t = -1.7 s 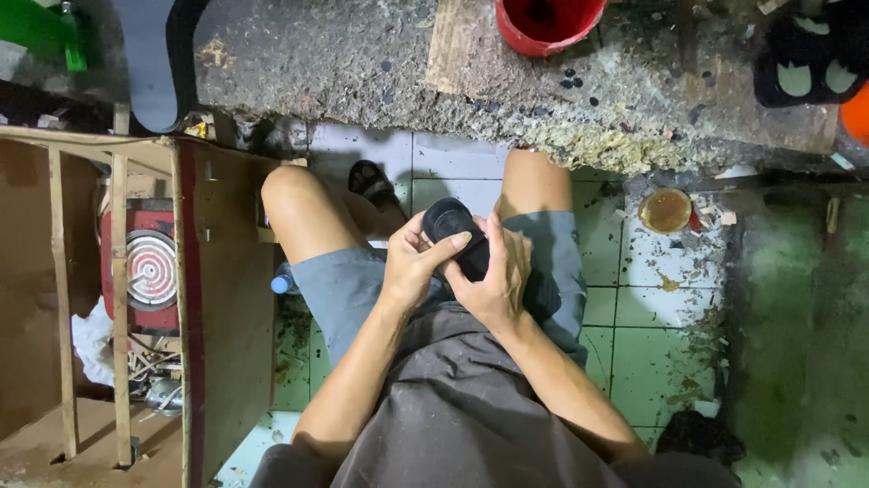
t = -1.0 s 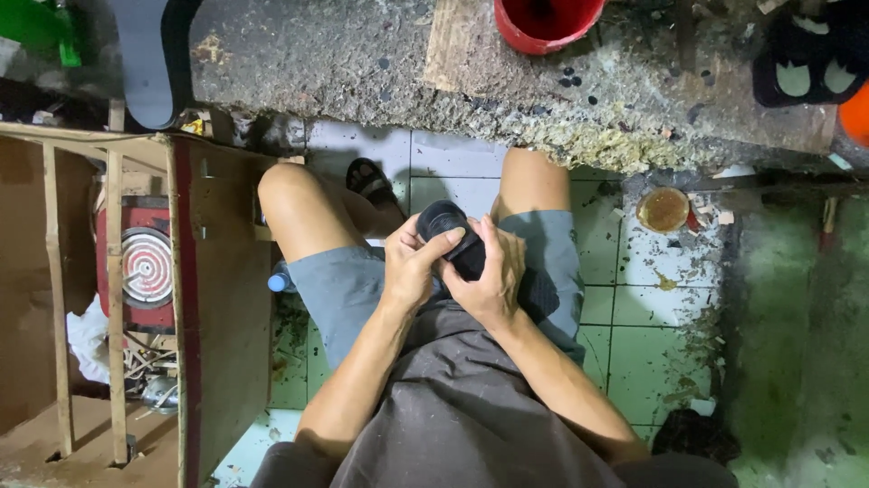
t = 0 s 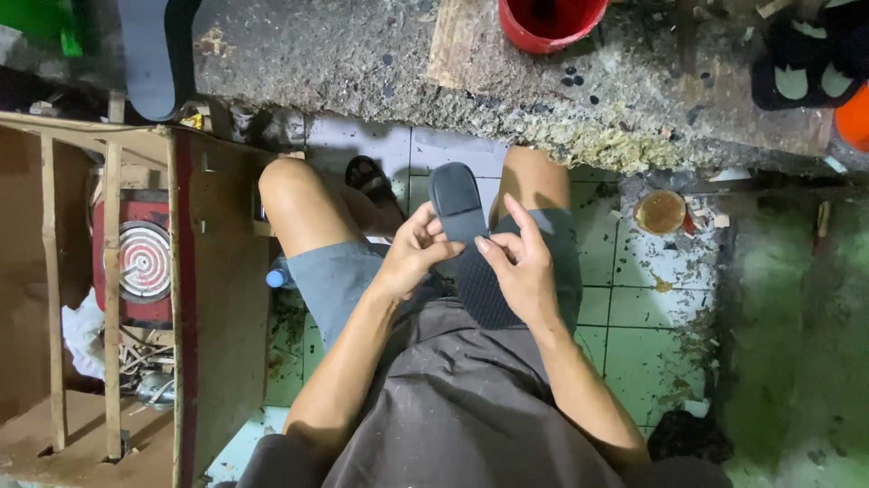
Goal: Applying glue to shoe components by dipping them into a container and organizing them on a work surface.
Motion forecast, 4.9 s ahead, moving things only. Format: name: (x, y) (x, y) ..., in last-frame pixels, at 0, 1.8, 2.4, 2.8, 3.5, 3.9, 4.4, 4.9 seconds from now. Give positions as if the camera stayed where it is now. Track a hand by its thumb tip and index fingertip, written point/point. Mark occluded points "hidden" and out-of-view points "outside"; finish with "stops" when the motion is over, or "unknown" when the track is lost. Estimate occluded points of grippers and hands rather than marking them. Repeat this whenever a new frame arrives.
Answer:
black heel block with pale green inset: (808, 31) (808, 31) (467, 265) (462, 249) (437, 211) (440, 202) (446, 194) (444, 224)
right hand: (482, 243)/(507, 197) (784, 78)/outside (500, 271)/(491, 199) outside (553, 146)/(509, 125) (435, 238)/(440, 161) (441, 235)/(424, 169) (462, 277)/(405, 214)

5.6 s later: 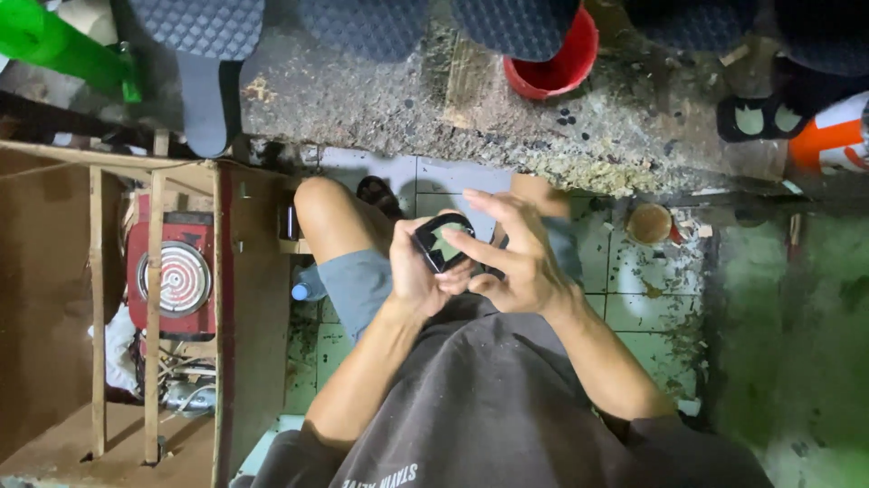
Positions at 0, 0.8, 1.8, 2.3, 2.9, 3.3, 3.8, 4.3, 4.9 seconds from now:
black heel block with pale green inset: (444, 241) (450, 295) (530, 249) (481, 227) (470, 223) (461, 222) (456, 220) (458, 221) (446, 213)
black textured rubber sole: (204, 106) (204, 106) (443, 252) (506, 253) (498, 254) (489, 251) (485, 250) (486, 250) (472, 260)
left hand: (417, 215)/(459, 232) (442, 257)/(463, 271) (374, 226)/(368, 212) (477, 243)/(456, 198) (475, 238)/(461, 204) (466, 232)/(457, 206) (471, 228)/(462, 217) (474, 232)/(462, 218) (450, 221)/(444, 214)
right hand: (466, 295)/(442, 237) (454, 327)/(492, 252) (538, 270)/(574, 201) (477, 242)/(532, 205) (476, 238)/(512, 206) (464, 242)/(502, 207) (465, 243)/(498, 212) (467, 243)/(497, 214) (489, 262)/(503, 211)

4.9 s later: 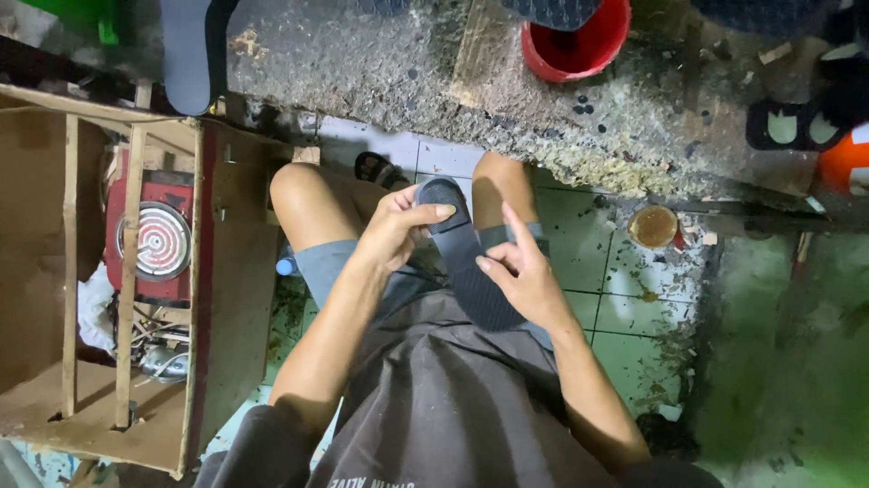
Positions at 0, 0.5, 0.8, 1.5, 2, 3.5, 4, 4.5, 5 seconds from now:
black heel block with pale green inset: (441, 203) (414, 188) (97, 60) hidden hidden hidden hidden hidden hidden
black textured rubber sole: (464, 258) (436, 264) (168, 212) hidden hidden hidden hidden hidden hidden
black heel block with pale green inset: (778, 127) (778, 127) (778, 127) (778, 127) (778, 127) (436, 218) (455, 212) (461, 217) (467, 226)
left hand: (446, 213)/(440, 204) (419, 258)/(419, 210) (126, 196)/(130, 123) unknown
right hand: (483, 261)/(503, 208) (461, 259)/(490, 201) (486, 248)/(512, 200) (527, 266)/(550, 231) (698, 178)/(774, 155) (607, 14)/(571, 61) (471, 241)/(466, 191) (469, 255)/(463, 194) (471, 280)/(449, 218)

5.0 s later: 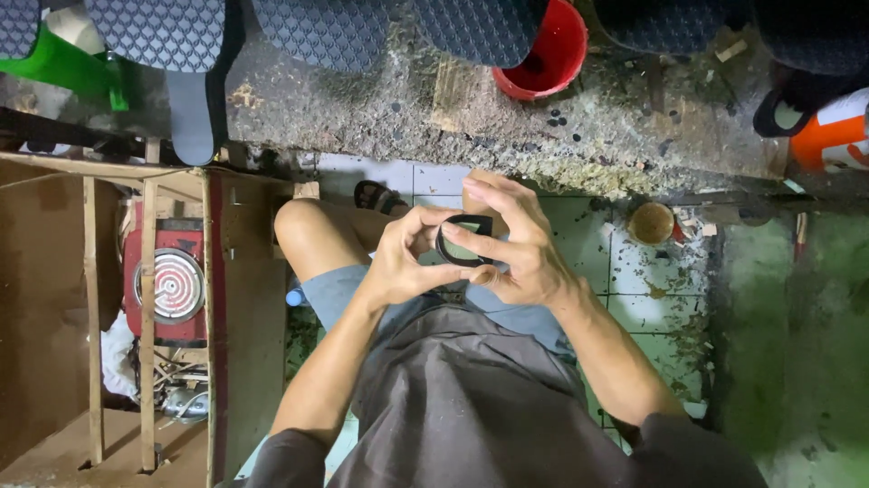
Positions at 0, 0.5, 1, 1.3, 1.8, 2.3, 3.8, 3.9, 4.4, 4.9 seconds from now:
black heel block with pale green inset: (464, 240) (469, 265) (444, 229) (448, 251) (451, 247) (518, 234) (438, 225) (438, 225) (429, 222) (428, 225)
black textured rubber sole: (191, 118) (191, 118) (191, 118) (191, 118) (191, 118) (191, 118) (463, 256) (463, 255) (454, 251) (449, 254)
left hand: (465, 271)/(454, 218) (458, 299)/(477, 248) (416, 229)/(458, 204) (429, 223)/(455, 253) (431, 213)/(450, 247) (249, 175)/(222, 125) (448, 244)/(429, 202) (447, 242)/(429, 202) (438, 231)/(428, 206) (441, 228)/(432, 219)
right hand: (468, 287)/(443, 233) (502, 303)/(446, 266) (539, 315)/(476, 268) (452, 296)/(428, 241) (488, 323)/(451, 268) (492, 266)/(537, 180) (442, 246)/(474, 213) (440, 246)/(474, 213) (430, 243)/(465, 205) (433, 246)/(459, 212)

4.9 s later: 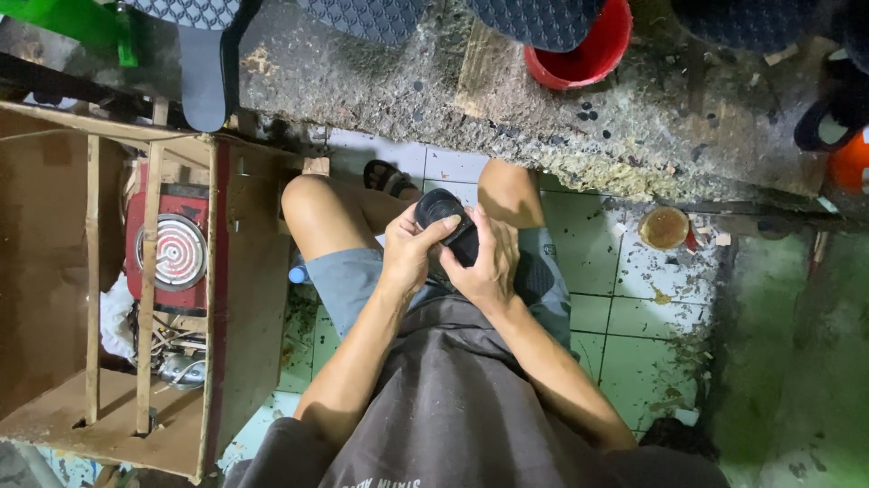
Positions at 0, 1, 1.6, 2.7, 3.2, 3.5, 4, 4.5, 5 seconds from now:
black heel block with pale green inset: (441, 214) (441, 193) (317, 177) hidden hidden hidden hidden hidden hidden
black textured rubber sole: (466, 249) (459, 260) (339, 287) hidden hidden hidden hidden hidden hidden
black heel block with pale green inset: hidden hidden hidden hidden hidden hidden hidden (553, 189) (443, 255)
left hand: (457, 220)/(448, 209) (405, 194)/(433, 194) (324, 249)/(326, 202) unknown
right hand: (447, 238)/(478, 206) (474, 258)/(496, 202) (469, 246)/(476, 204) (522, 272)/(524, 243) (565, 269)/(571, 245) (657, 215)/(687, 187) (812, 10)/outside (535, 207)/(574, 159) (565, 57)/(570, 48)

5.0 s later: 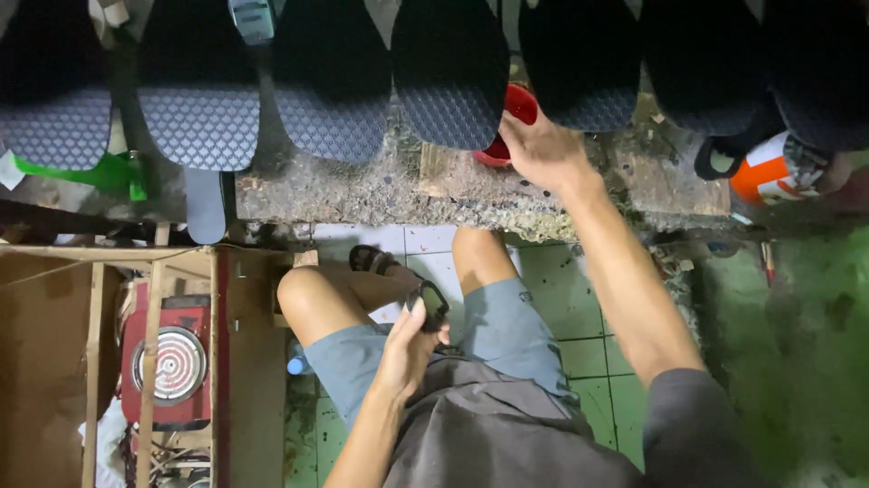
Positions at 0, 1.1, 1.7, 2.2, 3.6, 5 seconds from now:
black heel block with pale green inset: (429, 306) (446, 275) (446, 279) (450, 306) (445, 290) (450, 273)
black textured rubber sole: (205, 206) (205, 206) (205, 206) (205, 206) (205, 206) (478, 298)
left hand: (417, 304)/(442, 303) (463, 299)/(423, 270) (452, 306)/(429, 260) (440, 331)/(453, 278) (429, 259)/(447, 278) (442, 284)/(425, 248)
right hand: (498, 133)/(502, 126) (439, 309)/(443, 248) (452, 327)/(431, 271) (471, 351)/(425, 299) (444, 322)/(464, 239) (447, 291)/(492, 250)

